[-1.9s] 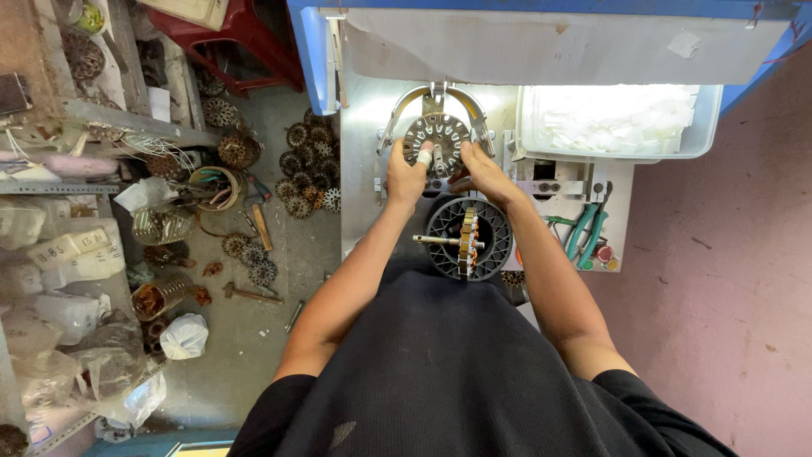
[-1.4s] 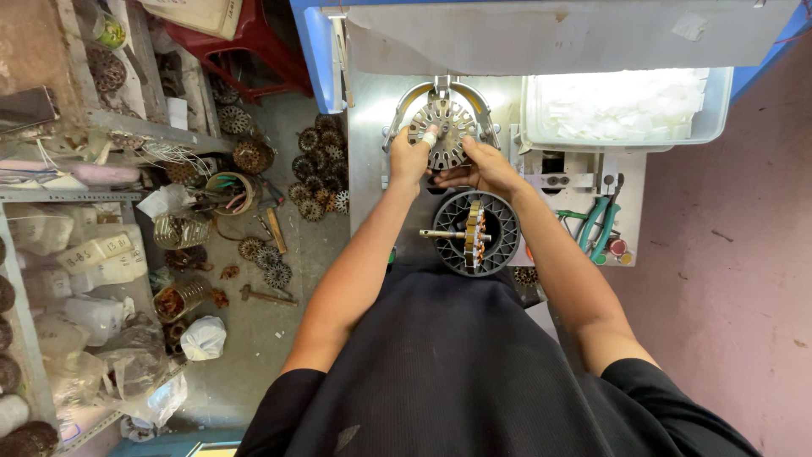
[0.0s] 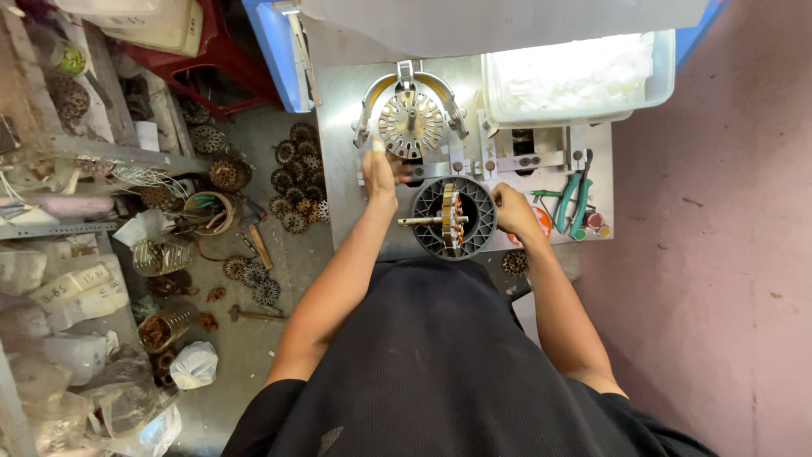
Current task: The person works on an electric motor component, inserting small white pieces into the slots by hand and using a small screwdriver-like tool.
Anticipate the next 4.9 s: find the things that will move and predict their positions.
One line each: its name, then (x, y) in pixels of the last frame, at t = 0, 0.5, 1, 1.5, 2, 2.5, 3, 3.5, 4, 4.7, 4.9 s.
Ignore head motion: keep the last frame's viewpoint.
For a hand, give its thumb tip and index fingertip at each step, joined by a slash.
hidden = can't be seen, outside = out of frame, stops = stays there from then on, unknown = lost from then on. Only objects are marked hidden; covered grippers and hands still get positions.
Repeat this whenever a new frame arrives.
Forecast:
slotted metal stator core with shaft: (411, 123) (411, 123) (411, 123) (411, 123) (411, 123) (411, 123) (431, 127) stops
thin metal hex key: hidden (478, 198) (448, 174) (452, 171) (448, 165) (453, 165) (450, 165) (451, 166) (453, 171) stops
copper-wound stator with shaft: (452, 218) (440, 235) (438, 241) stops
round black ribbed plastic holder: (453, 217) (443, 232) stops
left hand: (377, 137)/(391, 146) (422, 198)/(428, 192) (434, 160)/(436, 153) (429, 152)/(429, 145) (428, 153)/(427, 148) (429, 156)/(429, 151) (419, 151)/(388, 111) (422, 150)/(397, 106) (450, 159)/(407, 96) (456, 155)/(415, 95) (456, 157)/(416, 96)
right hand: (484, 203)/(493, 198) (481, 204)/(479, 200) (456, 189)/(454, 183) (455, 187)/(457, 179) (452, 186)/(456, 180) (456, 184)/(460, 178) (457, 186)/(459, 179) (456, 186)/(458, 180) (456, 185)/(458, 173) (460, 181)/(458, 177) (468, 174)/(465, 176)

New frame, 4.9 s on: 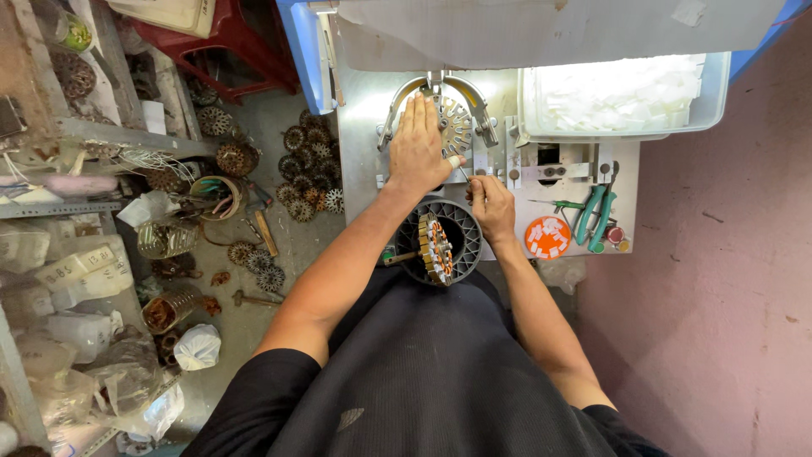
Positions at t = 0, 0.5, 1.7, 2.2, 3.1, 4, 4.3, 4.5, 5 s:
thin metal hex key: (464, 176) (471, 174) (451, 180) (449, 183) (452, 180) (463, 193) (485, 216) (488, 214) hidden
left hand: (464, 162)/(426, 98) (466, 163)/(429, 99) (439, 158)/(438, 160) (434, 156)/(433, 150) (431, 154)/(435, 151) (437, 174)/(421, 150) (449, 170)/(407, 121) (453, 170)/(411, 120) (456, 179)/(431, 121)
right hand: (475, 180)/(472, 182) (482, 171)/(478, 179) (464, 181)/(453, 190) (460, 180)/(454, 190) (465, 175)/(469, 179) (482, 210)/(487, 209) (497, 225)/(502, 226) (494, 229)/(514, 222) (433, 157)/(439, 136)

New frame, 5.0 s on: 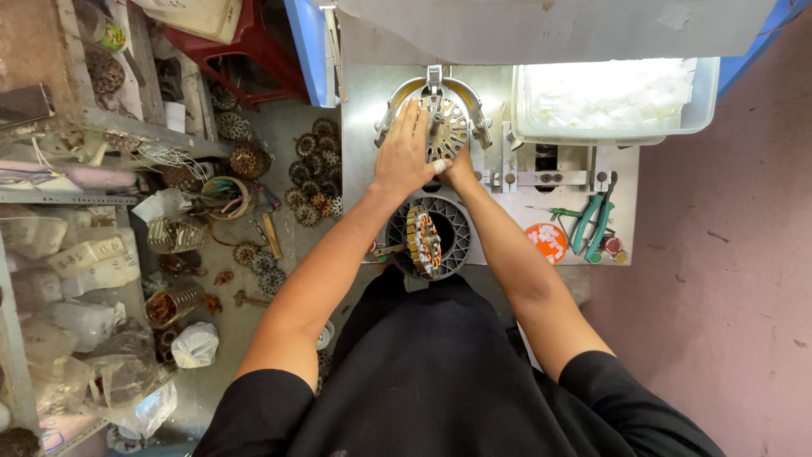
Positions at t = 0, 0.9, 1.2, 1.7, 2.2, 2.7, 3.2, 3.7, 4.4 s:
slotted metal stator core with shaft: (436, 128) (439, 130) (439, 128) (438, 128) (437, 127) (441, 128) (442, 126) (435, 144) (435, 144)
left hand: (449, 165)/(423, 105) (449, 168)/(430, 108) (450, 167)/(430, 106) (449, 165)/(430, 106) (449, 164)/(429, 105) (451, 164)/(433, 106) (454, 162)/(415, 96) (384, 253)/(375, 244) (375, 264)/(366, 250)
right hand: (429, 147)/(435, 125) (425, 134)/(432, 111) (423, 135)/(432, 111) (425, 135)/(432, 111) (426, 138)/(432, 116) (427, 136)/(435, 112) (434, 158)/(453, 134) (482, 212)/(488, 199) (481, 106)/(463, 81)

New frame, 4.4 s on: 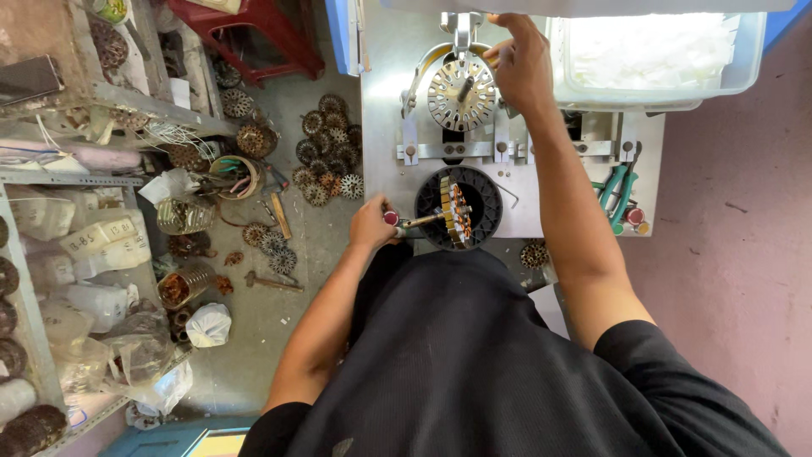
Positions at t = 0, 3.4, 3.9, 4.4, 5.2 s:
slotted metal stator core with shaft: (461, 96) (442, 49) (442, 49) (440, 42) (440, 41)
left hand: (396, 223)/(387, 209) (454, 111)/(435, 37) (452, 114)/(434, 41) (451, 111)/(432, 38) (449, 108)/(441, 31)

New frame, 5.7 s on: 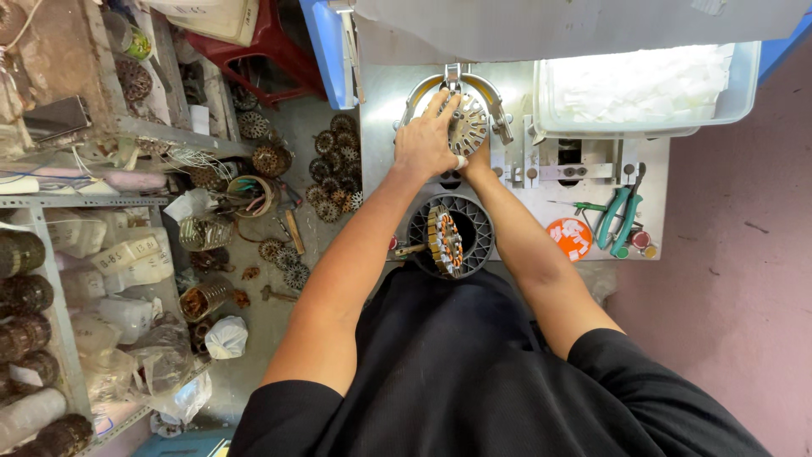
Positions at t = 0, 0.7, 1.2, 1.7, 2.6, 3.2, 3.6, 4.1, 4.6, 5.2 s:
slotted metal stator core with shaft: (457, 124) (456, 127) (432, 89) stops
copper-wound stator with shaft: (444, 241) (444, 241) (444, 241) (444, 241) (444, 241) (444, 241) (444, 241) (444, 241) (445, 233) (422, 238)
left hand: (461, 167)/(456, 95) (462, 170)/(457, 98) (447, 172)/(434, 132) (396, 239)/(389, 227) (392, 237)/(390, 228) (394, 238)/(391, 230) (394, 239)/(389, 231) (457, 159)/(452, 161) (446, 207)/(461, 191) (442, 200)/(447, 195)
right hand: (441, 132)/(448, 108) (444, 134)/(453, 110) (485, 186)/(483, 175) (453, 73)/(461, 84) (491, 165)/(479, 160) (498, 197)/(488, 188) (495, 207)/(487, 199) (470, 200)/(465, 192) (451, 93)/(442, 99) (443, 82)/(446, 79)

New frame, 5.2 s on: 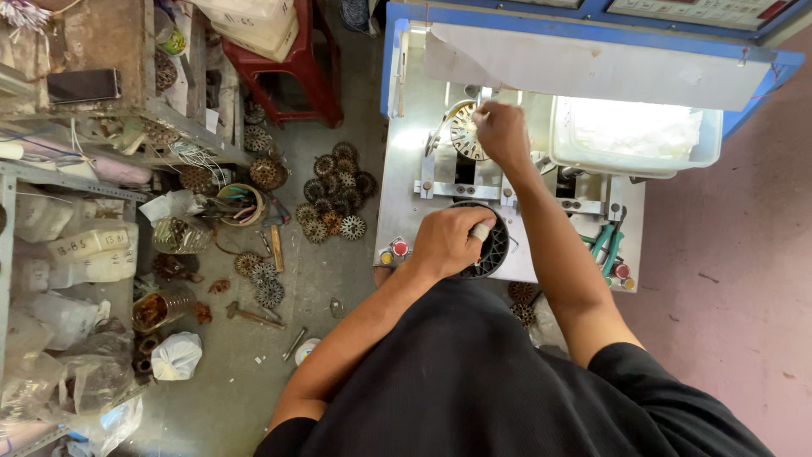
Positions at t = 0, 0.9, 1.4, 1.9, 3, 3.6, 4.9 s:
copper-wound stator with shaft: (475, 254) (456, 240) stops
left hand: (490, 222)/(492, 219) (344, 278)/(341, 276) (302, 336)/(303, 339) (309, 287)/(310, 286) (312, 272)/(312, 271) (319, 242)/(320, 240) (443, 156)/(444, 153)
right hand: (482, 122)/(483, 120) (476, 136)/(476, 133) (480, 132)/(480, 131) (501, 126)/(500, 129) (487, 123)/(488, 130) (495, 203)/(499, 197) (469, 192)/(474, 188)

